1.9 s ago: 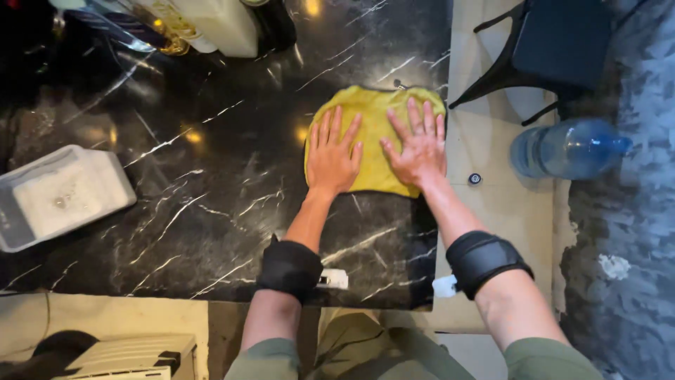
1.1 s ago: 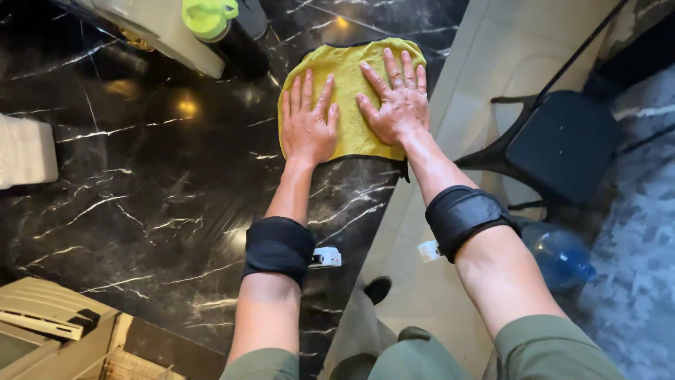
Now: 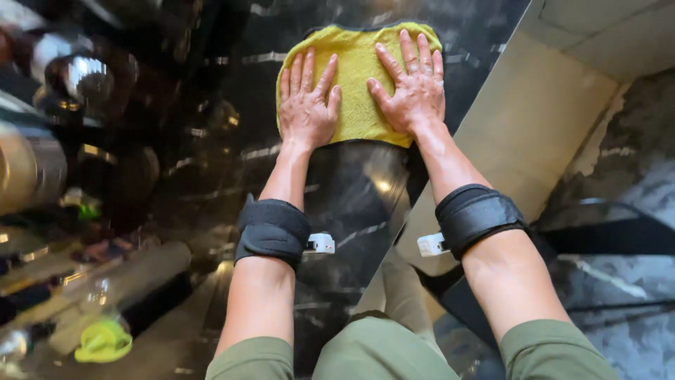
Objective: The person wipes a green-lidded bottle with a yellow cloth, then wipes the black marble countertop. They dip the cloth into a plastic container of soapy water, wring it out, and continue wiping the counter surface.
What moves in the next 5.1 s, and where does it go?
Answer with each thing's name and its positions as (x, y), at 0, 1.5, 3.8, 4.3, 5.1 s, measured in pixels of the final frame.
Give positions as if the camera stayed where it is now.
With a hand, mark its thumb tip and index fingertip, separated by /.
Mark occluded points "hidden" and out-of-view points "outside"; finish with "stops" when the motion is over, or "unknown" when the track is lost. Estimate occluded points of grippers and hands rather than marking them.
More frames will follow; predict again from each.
yellow cleaning cloth: (358, 84) outside outside outside outside
left hand: (338, 90)/(333, 57) outside outside outside outside
right hand: (369, 85)/(378, 47) outside unknown

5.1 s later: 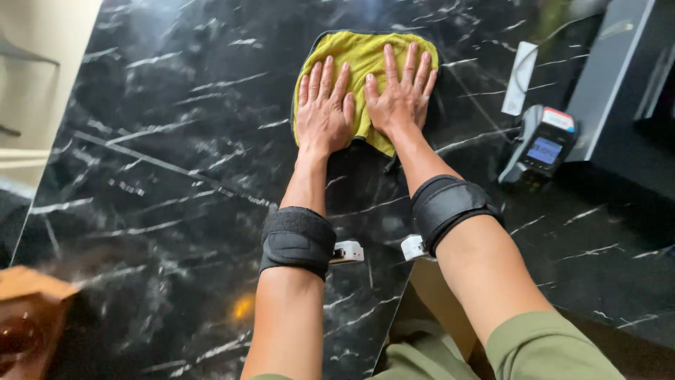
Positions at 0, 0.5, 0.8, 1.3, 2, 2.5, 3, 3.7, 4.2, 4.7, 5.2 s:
yellow cleaning cloth: (363, 89) (250, 163) (213, 246) (234, 351) (169, 160) (202, 44) outside (309, 53) (283, 187) (232, 339) (323, 185)
left hand: (352, 97)/(345, 64) (247, 180)/(219, 160) (212, 262)/(178, 253) (237, 345)/(203, 349) (180, 157)/(141, 158) (199, 36)/(159, 25) outside (311, 61)/(284, 36) (284, 196)/(259, 177) (246, 337)/(213, 337) (327, 190)/(301, 170)
right hand: (369, 79)/(389, 44) (247, 155)/(241, 115) (211, 240)/(189, 208) (249, 355)/(213, 356) (184, 158)/(149, 149) (196, 31)/(167, 14) outside (312, 59)/(298, 27) (288, 190)/(272, 164) (245, 343)/(216, 329) (328, 192)/(313, 167)

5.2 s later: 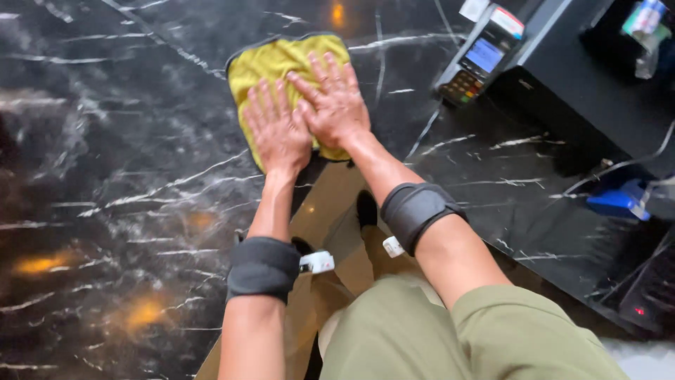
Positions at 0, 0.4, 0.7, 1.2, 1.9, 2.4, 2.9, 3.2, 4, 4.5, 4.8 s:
yellow cleaning cloth: (295, 100) (350, 109) (354, 113) (459, 168) (481, 194) (439, 158) (420, 129) (271, 137) (260, 143) (203, 75) (215, 70)
left hand: (299, 107)/(276, 79) (353, 122)/(354, 90) (354, 126)/(357, 119) (428, 172)/(442, 139) (464, 188)/(483, 162) (427, 165)/(426, 139) (396, 150)/(381, 142) (252, 158)/(216, 145) (254, 155)/(219, 141) (199, 85)/(163, 70) (212, 87)/(176, 69)
right hand: (299, 107)/(288, 77) (356, 117)/(362, 89) (364, 132)/(361, 115) (426, 165)/(448, 144) (467, 187)/(486, 170) (453, 175)/(472, 153) (444, 117)/(445, 113) (304, 119)/(290, 102) (257, 146)/(237, 125) (193, 76)/(170, 50) (201, 74)/(182, 43)

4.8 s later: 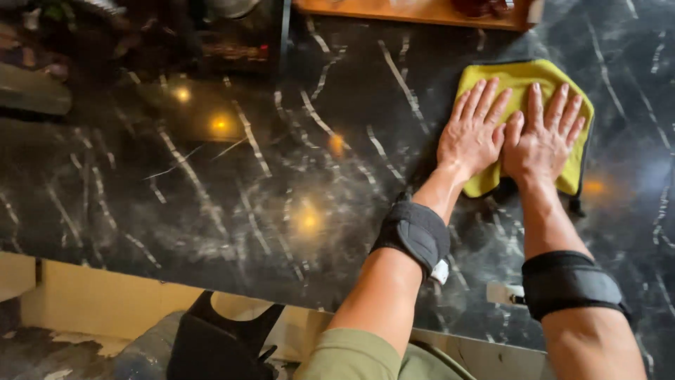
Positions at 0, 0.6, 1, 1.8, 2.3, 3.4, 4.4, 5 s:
yellow cleaning cloth: (521, 125) (285, 132) (203, 188) (474, 209) (445, 182) (192, 153) (407, 215) (476, 234)
left hand: (500, 126)/(504, 88) (274, 142)/(258, 109) (200, 192)/(172, 174) (464, 201)/(457, 171) (447, 197)/(451, 161) (192, 159)/(174, 133) (409, 226)/(412, 196) (471, 248)/(495, 222)
right hand: (512, 115)/(534, 85) (281, 131)/(278, 97) (193, 191)/(179, 163) (465, 204)/(478, 180) (453, 192)/(477, 165) (192, 155)/(193, 121) (414, 225)/(436, 203) (479, 245)/(517, 231)

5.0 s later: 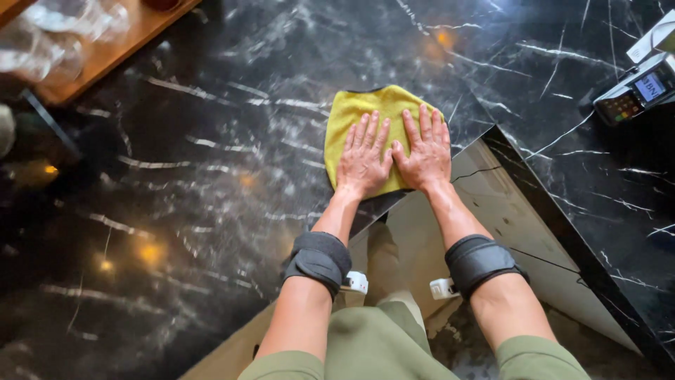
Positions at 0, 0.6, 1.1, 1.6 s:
yellow cleaning cloth: (385, 139) (358, 57) outside (345, 23)
left hand: (391, 152)/(386, 119) (366, 68)/(352, 32) outside (354, 31)/outside
right hand: (395, 144)/(407, 111) (368, 59)/(371, 20) outside (357, 22)/outside

